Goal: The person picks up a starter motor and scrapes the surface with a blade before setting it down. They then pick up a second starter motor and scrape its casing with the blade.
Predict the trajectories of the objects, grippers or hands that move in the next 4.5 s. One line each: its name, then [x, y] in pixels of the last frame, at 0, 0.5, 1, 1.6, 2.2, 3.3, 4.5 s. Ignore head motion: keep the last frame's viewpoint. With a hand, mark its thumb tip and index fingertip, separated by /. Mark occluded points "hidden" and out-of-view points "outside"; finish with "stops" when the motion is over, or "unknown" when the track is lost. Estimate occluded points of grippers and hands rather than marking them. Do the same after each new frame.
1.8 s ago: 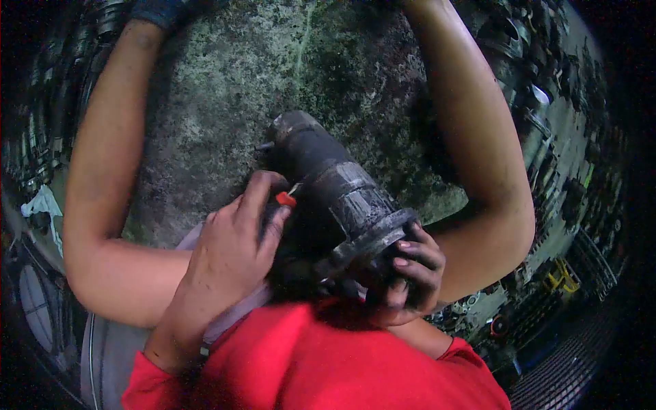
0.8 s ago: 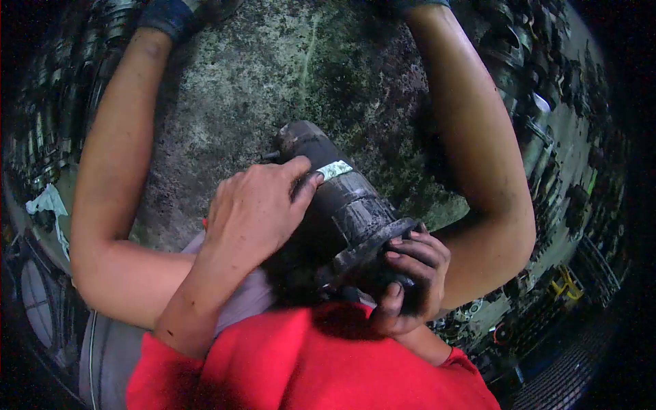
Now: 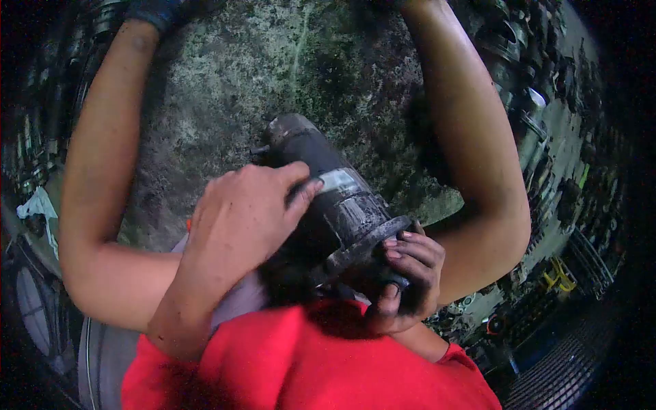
red-handled utility knife: [308, 187] [306, 191] [297, 185] [302, 188] [300, 196] [302, 207] [298, 215]
left hand: [313, 192]/[293, 188] [306, 186]/[288, 185] [310, 193]/[293, 188] [308, 198]/[290, 187] [297, 208]/[299, 182] [292, 227]/[302, 202] [294, 229]/[301, 204]
right hand: [384, 286]/[389, 253] [389, 280]/[391, 251] [394, 281]/[396, 251] [398, 278]/[401, 246] [411, 270]/[416, 236] stops

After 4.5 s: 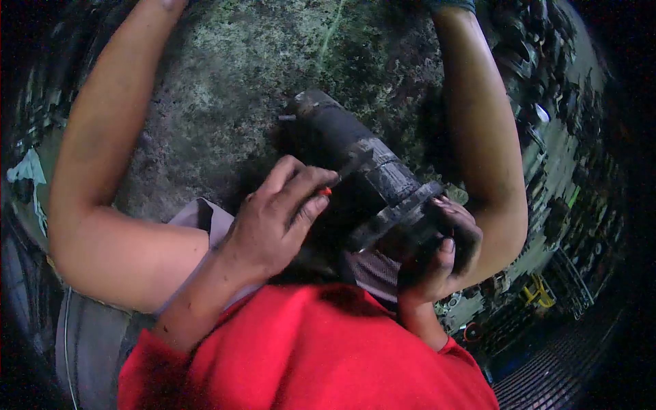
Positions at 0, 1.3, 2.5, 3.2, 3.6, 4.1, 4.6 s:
red-handled utility knife: [326, 188] [326, 181] [344, 173] [346, 164] [346, 165] [332, 175] [343, 163]
left hand: [321, 201]/[330, 177] [321, 199]/[329, 175] [334, 181]/[333, 159] [336, 177]/[336, 158] [336, 182]/[337, 160] [322, 186]/[330, 161] [331, 177]/[335, 150]

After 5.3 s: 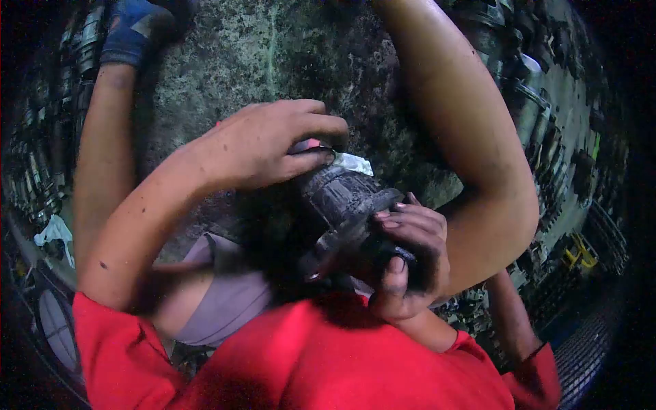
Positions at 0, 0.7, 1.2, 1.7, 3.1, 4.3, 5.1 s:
dark metal starter motor: [333, 203] [330, 203] [327, 205] [324, 204] [318, 206] stops
red-handled utility knife: [316, 152] [296, 152] [295, 150] [285, 153] [276, 161] [295, 159] [293, 159]
left hand: [321, 155]/[327, 127] [300, 166]/[302, 140] [302, 171]/[303, 145] [294, 165]/[298, 131] [287, 171]/[284, 145] [297, 171]/[295, 149] [296, 174]/[291, 145]

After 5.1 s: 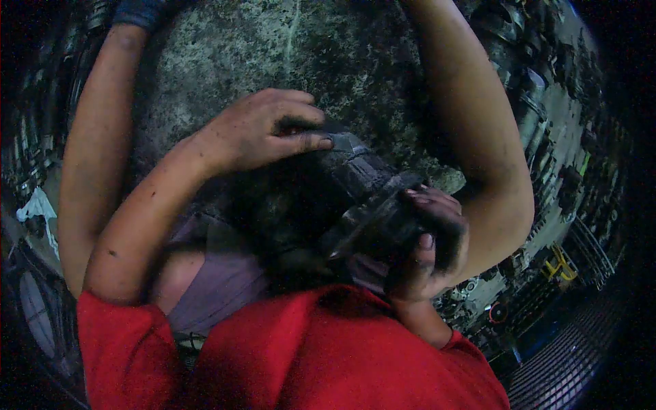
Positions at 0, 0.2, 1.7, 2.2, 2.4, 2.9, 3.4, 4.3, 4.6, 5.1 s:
red-handled utility knife: [313, 134] [306, 139] [309, 134] [301, 141] stops
left hand: [316, 149]/[311, 121] [310, 152]/[308, 122] [308, 152]/[308, 125] [309, 159]/[304, 132] [310, 155]/[306, 127] [307, 155]/[307, 130] [309, 154]/[303, 134] [303, 158]/[297, 139] [304, 160]/[298, 139] [308, 158]/[301, 135]

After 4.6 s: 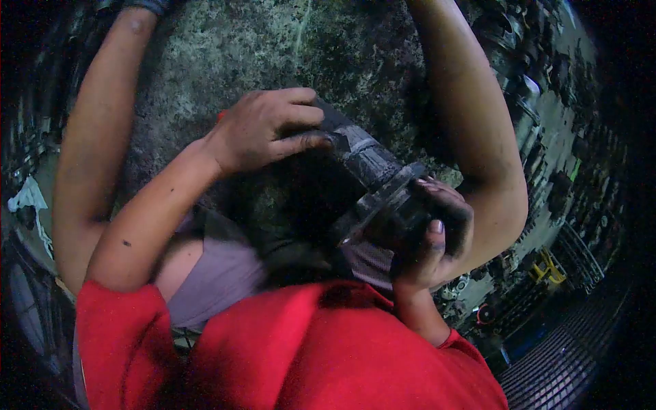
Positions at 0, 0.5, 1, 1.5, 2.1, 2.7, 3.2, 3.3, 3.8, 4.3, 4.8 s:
dark metal starter motor: [356, 174] [356, 174] [358, 172] [362, 159] [360, 167] [349, 167] stops
red-handled utility knife: [312, 132] [316, 131] [313, 133] [301, 102] [292, 185] [324, 227] [328, 218] [323, 211] [324, 209] [316, 201] [307, 191]
left hand: [316, 150]/[310, 129] [320, 148]/[313, 126] [324, 144]/[314, 125] [302, 119]/[301, 91] [295, 196]/[298, 159] [308, 248]/[332, 204] [306, 242]/[328, 198] [305, 241]/[325, 196] [300, 230]/[321, 186] [300, 229]/[318, 185] [292, 218]/[308, 174]

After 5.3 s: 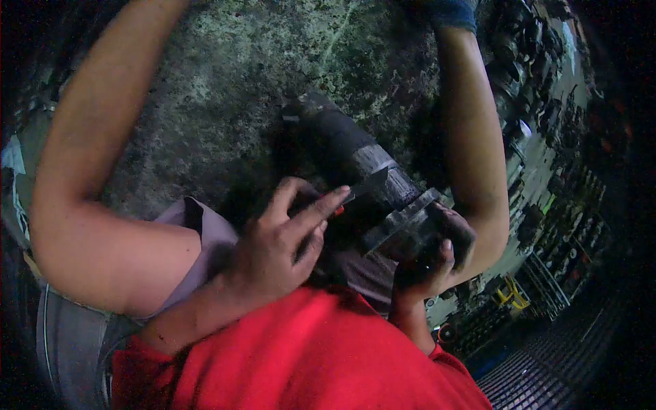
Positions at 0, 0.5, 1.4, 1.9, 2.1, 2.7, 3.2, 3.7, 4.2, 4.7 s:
red-handled utility knife: [342, 205] [353, 209] [348, 202] [335, 193] [341, 196] [344, 199] [333, 189] [346, 195] [342, 192] [336, 183]
left hand: [321, 233]/[354, 192] [318, 224]/[351, 184] [323, 225]/[353, 185] [318, 218]/[345, 182] [317, 222]/[348, 181] [319, 223]/[346, 179] [315, 219]/[343, 181] [321, 218]/[346, 176] [322, 221]/[351, 180] [314, 216]/[347, 177]

